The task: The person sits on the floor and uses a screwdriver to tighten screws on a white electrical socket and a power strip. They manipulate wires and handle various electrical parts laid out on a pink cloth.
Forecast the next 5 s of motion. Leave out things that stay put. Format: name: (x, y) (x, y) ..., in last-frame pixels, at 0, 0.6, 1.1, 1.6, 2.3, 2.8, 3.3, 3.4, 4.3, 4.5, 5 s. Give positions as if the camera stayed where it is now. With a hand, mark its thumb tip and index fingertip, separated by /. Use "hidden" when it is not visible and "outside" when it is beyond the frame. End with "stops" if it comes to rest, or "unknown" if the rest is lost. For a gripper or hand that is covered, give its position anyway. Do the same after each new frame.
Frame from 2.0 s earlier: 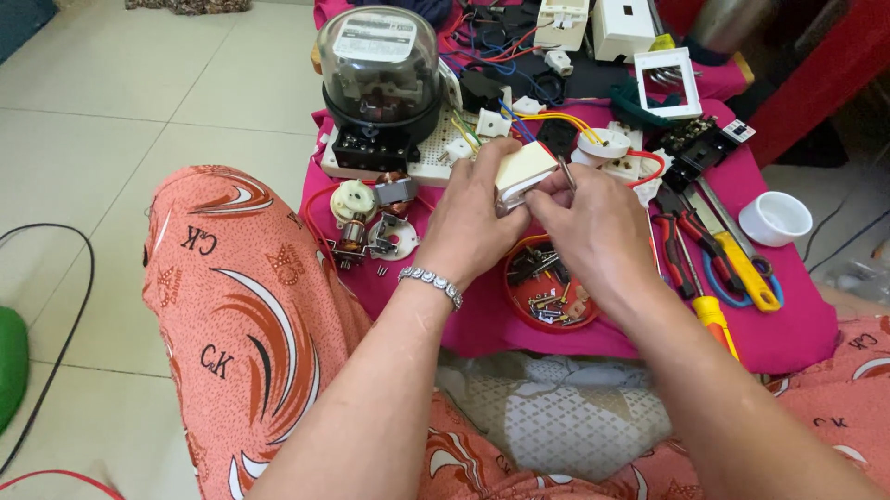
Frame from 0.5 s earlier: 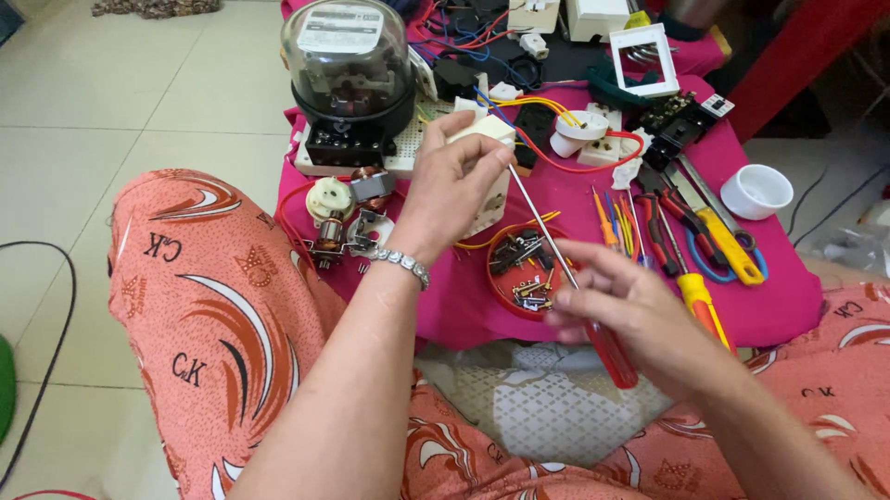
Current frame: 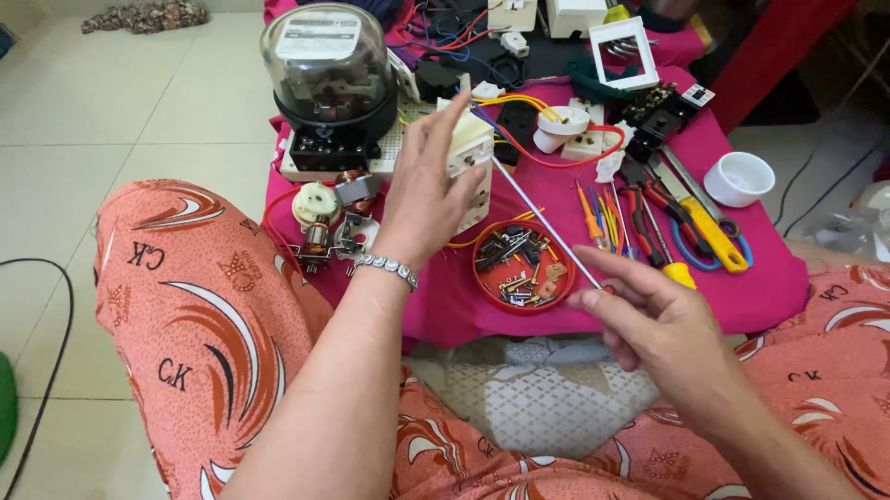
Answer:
long red-handled screwdriver: (591, 281) (581, 281) (583, 279) (582, 278) (566, 282) (578, 280) (583, 275) (582, 269) (592, 263) (592, 263) (588, 272)
left hand: (476, 173)/(466, 96) (468, 177)/(466, 122) (469, 177)/(470, 124) (469, 180)/(473, 127) (473, 184)/(476, 127) (471, 182)/(476, 126) (466, 178)/(475, 162) (467, 177)/(476, 156) (461, 178)/(473, 157) (461, 177)/(476, 151) (460, 179)/(470, 155)
right hand: (591, 299)/(578, 251) (589, 298)/(569, 263) (592, 297)/(571, 264) (610, 287)/(571, 261) (585, 301)/(546, 292) (585, 310)/(564, 269) (587, 297)/(570, 270) (591, 286)/(574, 266) (595, 292)/(587, 250) (606, 282)/(588, 258) (590, 298)/(583, 274)

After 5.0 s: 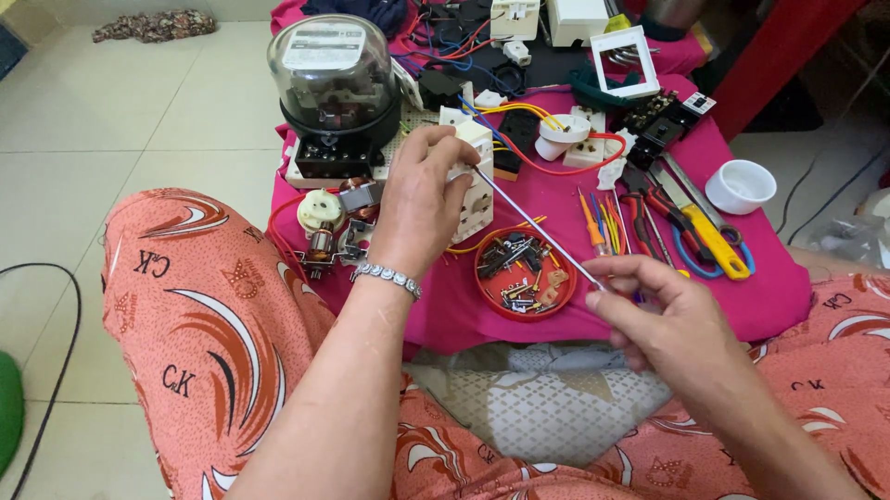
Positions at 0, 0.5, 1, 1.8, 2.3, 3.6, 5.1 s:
right hand: (592, 304)/(585, 279) (601, 296)/(586, 262) (609, 283)/(583, 265) (606, 287)/(583, 264) (606, 288)/(580, 271) (614, 281)/(584, 269) (588, 300)/(579, 266)

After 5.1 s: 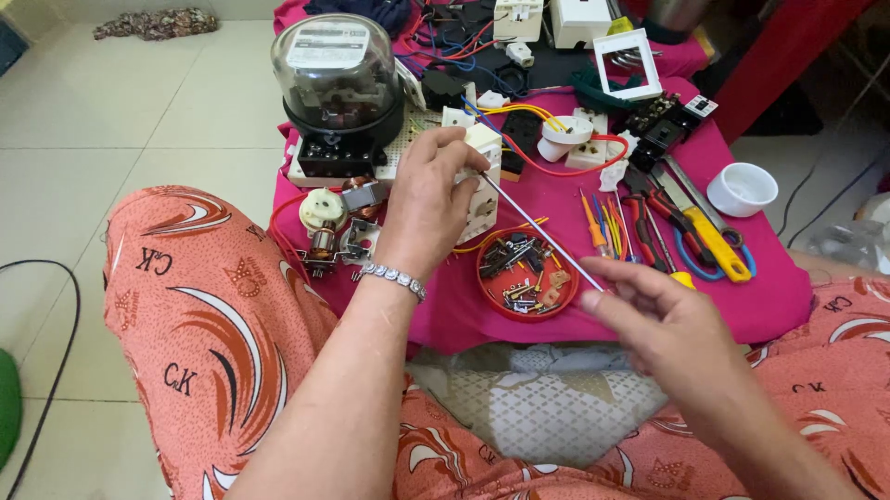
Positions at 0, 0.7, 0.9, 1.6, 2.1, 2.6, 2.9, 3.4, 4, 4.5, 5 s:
long red-handled screwdriver: (592, 282) (598, 277) (599, 277) (598, 282) (600, 281) (593, 287) (577, 295) (571, 287) (575, 285) (582, 297) (582, 298)
left hand: (468, 188)/(481, 170) (469, 183)/(481, 167) (471, 184)/(486, 161) (471, 186)/(479, 169) (472, 186)/(483, 168) (476, 186)/(489, 171) (479, 190)/(490, 180) (478, 189)/(471, 112) (479, 193)/(458, 133) (489, 205)/(474, 143) (487, 209)/(472, 152)
right hand: (590, 302)/(581, 268) (598, 311)/(587, 268) (626, 289)/(595, 272) (602, 313)/(591, 270) (601, 314)/(592, 268) (616, 295)/(589, 285) (583, 327)/(572, 304) (590, 330)/(564, 283) (585, 330)/(572, 282) (588, 329)/(570, 313) (588, 292)/(560, 304)

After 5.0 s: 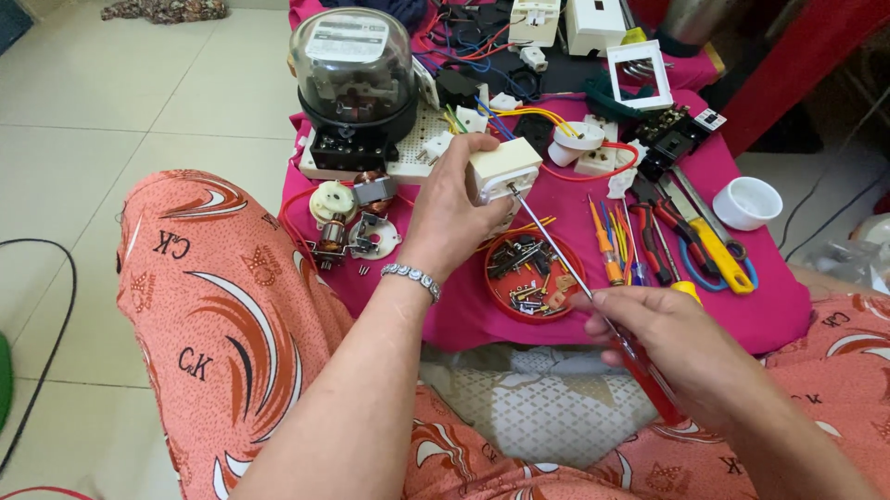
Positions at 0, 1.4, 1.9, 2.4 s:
long red-handled screwdriver: (594, 301) (602, 295) (570, 246) (569, 238)
right hand: (601, 295)/(571, 306) (578, 272)/(555, 281) (526, 194)/(523, 216) (514, 199)/(527, 210)

